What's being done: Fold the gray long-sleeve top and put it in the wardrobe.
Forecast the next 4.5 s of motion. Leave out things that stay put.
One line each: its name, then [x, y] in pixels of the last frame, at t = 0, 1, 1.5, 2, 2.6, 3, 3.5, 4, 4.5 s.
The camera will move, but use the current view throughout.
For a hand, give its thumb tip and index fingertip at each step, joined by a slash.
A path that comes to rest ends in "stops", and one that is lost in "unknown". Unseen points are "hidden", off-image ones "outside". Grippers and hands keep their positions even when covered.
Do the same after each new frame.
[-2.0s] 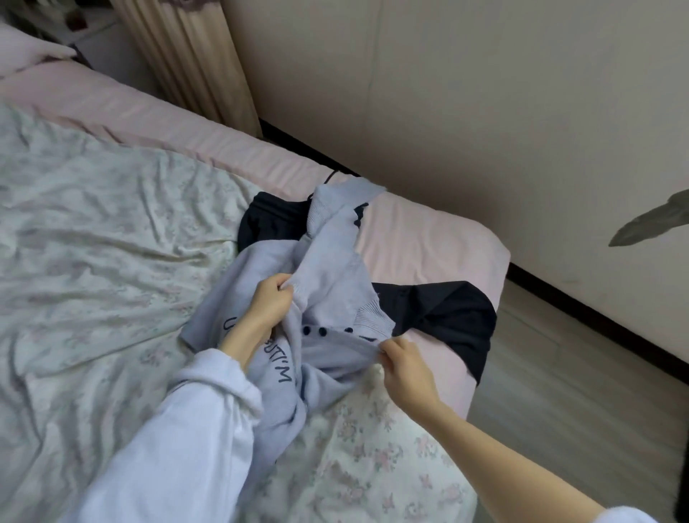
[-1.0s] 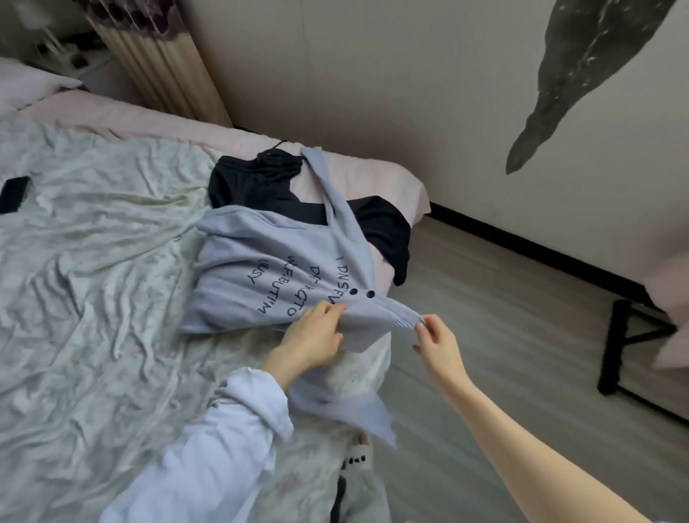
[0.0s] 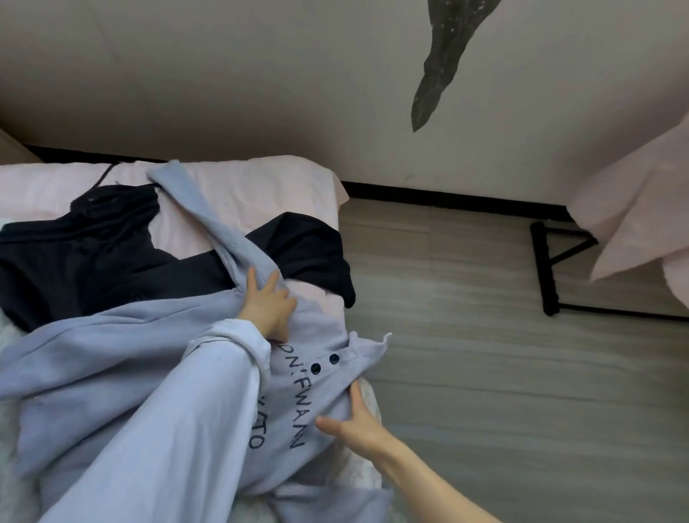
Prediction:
gray long-sleeve top with black lettering: [274, 394] [326, 481] hidden hidden outside outside outside outside outside
left hand: [281, 326]/[292, 302] [237, 513]/[202, 506] unknown
right hand: [316, 417]/[345, 366] [454, 342]/[452, 350] unknown

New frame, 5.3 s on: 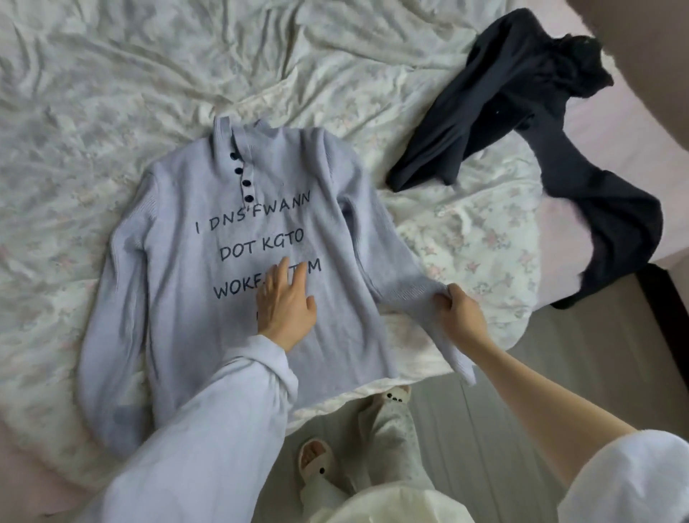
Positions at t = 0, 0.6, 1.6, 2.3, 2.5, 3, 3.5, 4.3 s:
gray long-sleeve top with black lettering: [258, 259] [263, 215] [265, 174] [279, 216] [243, 234] [261, 259] [221, 260] [204, 257]
left hand: [309, 292]/[301, 258] [382, 158]/[377, 135] [398, 154]/[401, 152] [257, 154]/[268, 159] [159, 210]/[170, 221] [130, 288]/[123, 286] [44, 269]/[54, 275] [92, 283]/[124, 250]
right hand: [444, 301]/[445, 306] [604, 165]/[602, 162] [598, 191]/[594, 194] [377, 71]/[376, 81] [236, 106]/[218, 111] [193, 251]/[190, 228] [79, 339]/[95, 326] [149, 239]/[152, 258]

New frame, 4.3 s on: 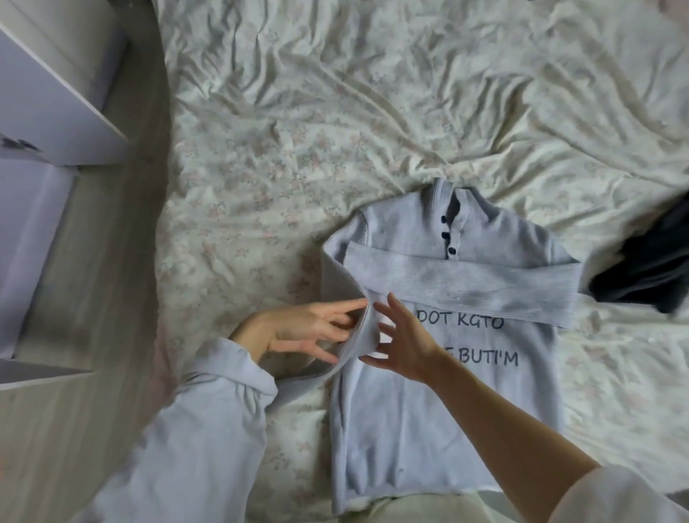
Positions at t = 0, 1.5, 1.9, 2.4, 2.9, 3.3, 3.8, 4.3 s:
gray long-sleeve top with black lettering: [452, 340] [465, 331] [459, 330] [456, 334] [454, 339] [450, 340] [476, 368] [479, 296]
left hand: [351, 336]/[371, 306] [381, 251]/[362, 257] [368, 259]/[354, 225] [391, 281]/[378, 249] [374, 365]/[352, 335] [342, 437]/[323, 416] [342, 428]/[333, 425] [353, 248]/[363, 247]
right hand: [385, 296]/[366, 306] [602, 280]/[589, 286] [590, 299]/[593, 291] [518, 307]/[522, 282] [544, 402]/[557, 372] [537, 461]/[543, 464] [590, 462]/[587, 463] [620, 292]/[625, 290]

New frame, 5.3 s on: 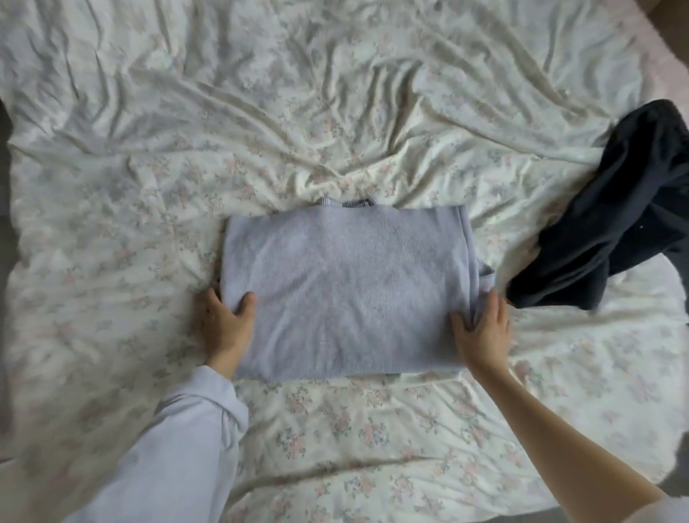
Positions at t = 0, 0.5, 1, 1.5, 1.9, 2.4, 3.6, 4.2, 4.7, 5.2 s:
gray long-sleeve top with black lettering: [353, 291] [325, 293] [281, 291] [287, 294] [280, 290] [282, 285] [287, 289] [271, 327] hidden hidden
left hand: [249, 294]/[218, 290] [237, 280]/[237, 280] [218, 291]/[223, 306] [224, 292]/[216, 295] [223, 293]/[210, 259] [282, 294]/[271, 265] [264, 275]/[215, 262] [191, 279]/[208, 289] unknown
right hand: [453, 314]/[486, 290] [381, 273]/[399, 252] [295, 316]/[287, 293] [279, 368]/[279, 326] [310, 319]/[307, 288] [290, 262]/[290, 231] [300, 327]/[322, 294] [305, 305]/[324, 286] unknown

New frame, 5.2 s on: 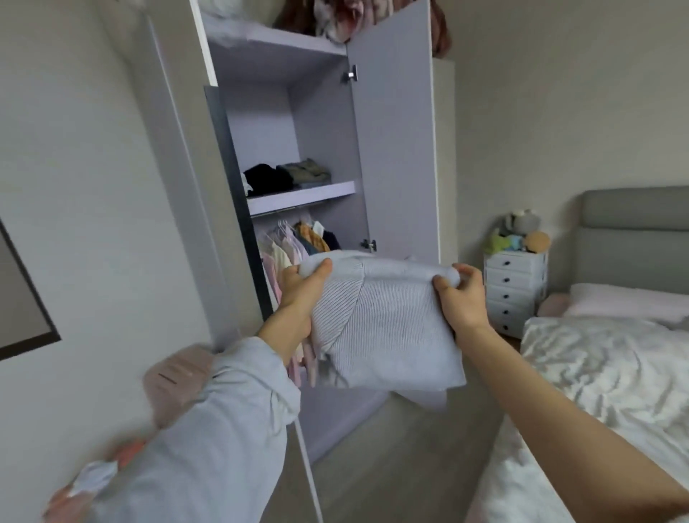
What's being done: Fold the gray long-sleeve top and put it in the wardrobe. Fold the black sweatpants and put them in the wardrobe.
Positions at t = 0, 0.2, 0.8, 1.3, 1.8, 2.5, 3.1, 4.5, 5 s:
gray long-sleeve top with black lettering: [385, 321] [356, 303] [354, 244] [327, 182] [270, 156] [208, 171] [220, 166] hidden hidden
left hand: [327, 260]/[309, 266] [308, 249]/[291, 256] [314, 212]/[311, 214] [298, 160]/[294, 158] [242, 134]/[237, 130] [193, 154]/[180, 150] [206, 154]/[197, 143] [333, 435]/[321, 451] outside
right hand: [439, 275]/[452, 264] [400, 256]/[409, 246] [380, 214]/[385, 207] [344, 157]/[346, 152] [284, 133]/[286, 126] [216, 156]/[212, 157] [228, 155]/[221, 152] [316, 404]/[326, 405] outside

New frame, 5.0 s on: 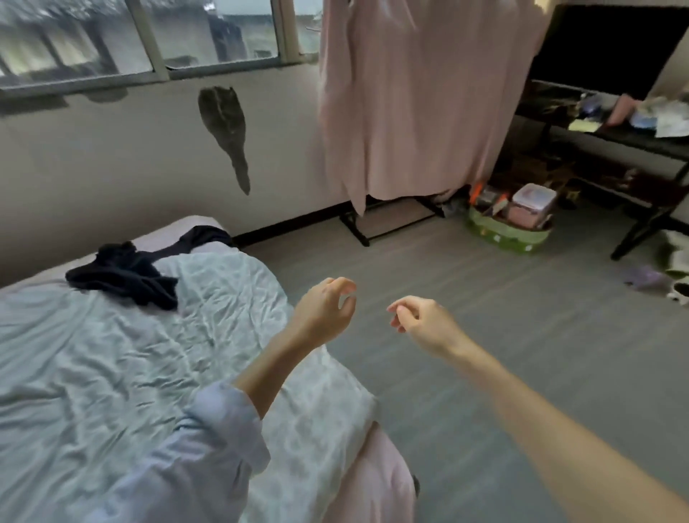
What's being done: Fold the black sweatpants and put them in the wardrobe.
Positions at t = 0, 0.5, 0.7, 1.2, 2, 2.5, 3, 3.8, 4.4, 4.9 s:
black sweatpants: [140, 270] [140, 270] [140, 270] [140, 270] [140, 270] [149, 292] [137, 260] [235, 136] [370, 105] [416, 131]
left hand: [352, 293]/[354, 285] [350, 244]/[345, 240] [309, 233]/[303, 229] [217, 191]/[215, 192] [94, 249]/[88, 255] [92, 273]/[81, 271] [89, 250]/[71, 242] [201, 119]/[194, 125] [339, 45]/[332, 39] [374, 81]/[366, 77]
right hand: [400, 308]/[387, 312] [395, 239]/[385, 247] [355, 227]/[345, 236] [263, 181]/[256, 189] [154, 216]/[149, 221] [128, 251]/[124, 252] [141, 216]/[145, 213] [253, 99]/[246, 81] [393, 65]/[399, 68] [430, 86]/[428, 85]

